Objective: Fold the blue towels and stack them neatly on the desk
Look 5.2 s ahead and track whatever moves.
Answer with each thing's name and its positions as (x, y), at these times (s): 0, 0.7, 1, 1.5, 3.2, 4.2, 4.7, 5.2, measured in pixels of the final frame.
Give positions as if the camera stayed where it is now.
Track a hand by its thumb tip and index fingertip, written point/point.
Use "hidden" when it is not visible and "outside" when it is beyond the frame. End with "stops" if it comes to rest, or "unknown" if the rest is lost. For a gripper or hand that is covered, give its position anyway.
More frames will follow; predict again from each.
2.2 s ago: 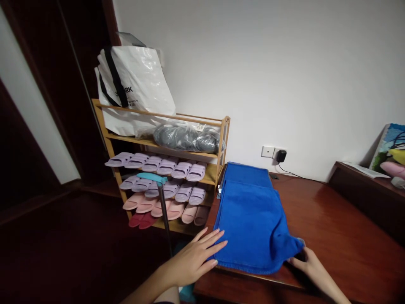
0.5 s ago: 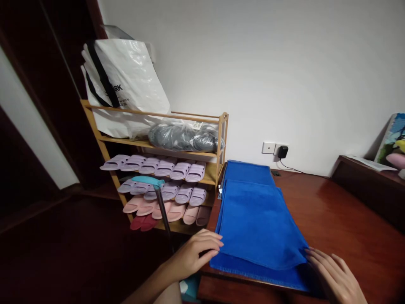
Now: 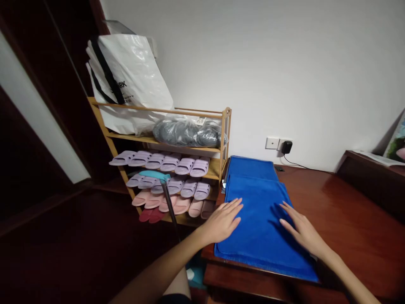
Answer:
blue towel: (261, 221) (260, 225) (257, 226) (256, 225) (264, 259) (286, 235) (297, 212) (280, 204)
left hand: (239, 226)/(244, 214) (251, 242)/(254, 218) (247, 187)/(244, 176) (244, 190)/(241, 180) (231, 218)/(226, 212) (221, 171)/(215, 169) (224, 138)/(219, 138) (228, 133)/(221, 134)
right hand: (284, 228)/(281, 211) (278, 232)/(270, 212) (268, 188)/(271, 179) (267, 192)/(270, 184) (303, 235)/(310, 237) (386, 219)/(386, 208) unknown

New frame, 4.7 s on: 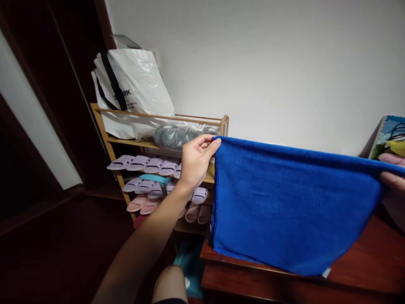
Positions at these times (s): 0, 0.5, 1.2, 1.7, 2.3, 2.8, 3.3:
blue towel: (285, 203) (272, 200) (253, 224) stops
left hand: (224, 142)/(219, 142) (227, 138)/(221, 138) (229, 175)/(227, 175) (229, 177)/(227, 176) (245, 189)/(242, 182) (240, 192)/(236, 182) (247, 224)/(248, 208)

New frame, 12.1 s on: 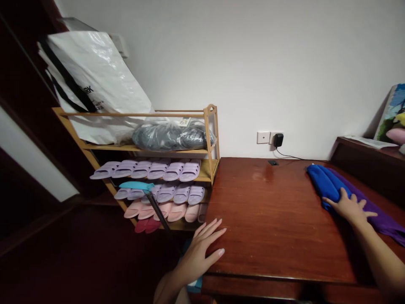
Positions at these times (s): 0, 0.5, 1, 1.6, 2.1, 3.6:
blue towel with white tag: (326, 187) (320, 186) (267, 233) (258, 244) (262, 239) (261, 231)
left hand: (220, 251)/(227, 231) (219, 250)/(228, 231) (236, 268)/(244, 239) outside/(272, 271) (269, 302)/(276, 271) (238, 197)/(240, 198)
right hand: (326, 194)/(341, 190) (326, 199)/(324, 201) (281, 275)/(279, 252) (337, 233)/(334, 220) unknown

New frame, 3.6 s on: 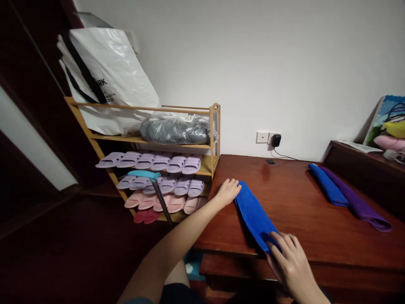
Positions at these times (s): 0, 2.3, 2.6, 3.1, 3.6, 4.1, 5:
blue towel with white tag: (256, 217) (244, 231) (256, 230) (255, 231) (269, 231) (273, 230) (285, 225)
left hand: (236, 188)/(238, 190) (229, 230)/(230, 211) (223, 229)/(225, 209) (239, 219)/(239, 203) (230, 217)/(232, 202) (240, 214)/(241, 197) (234, 213)/(235, 197)
right hand: (272, 251)/(266, 246) (237, 207)/(241, 207) (281, 211)/(283, 214) (255, 216)/(258, 201) (296, 222)/(296, 205) (307, 215)/(307, 201) unknown

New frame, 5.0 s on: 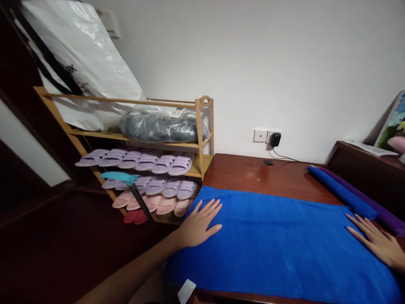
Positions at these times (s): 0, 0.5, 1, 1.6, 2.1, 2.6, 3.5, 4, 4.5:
blue towel with white tag: (278, 245) (275, 241) (268, 238) (267, 238) (268, 237) (273, 236) (276, 238) (276, 242) (277, 238)
left hand: (220, 226)/(224, 206) (219, 220)/(222, 202) (220, 198)/(219, 186) (218, 199)/(217, 186) (219, 196)/(216, 184) (217, 205)/(215, 189) (213, 258)/(221, 225) (212, 264)/(221, 229) (213, 198)/(212, 186)

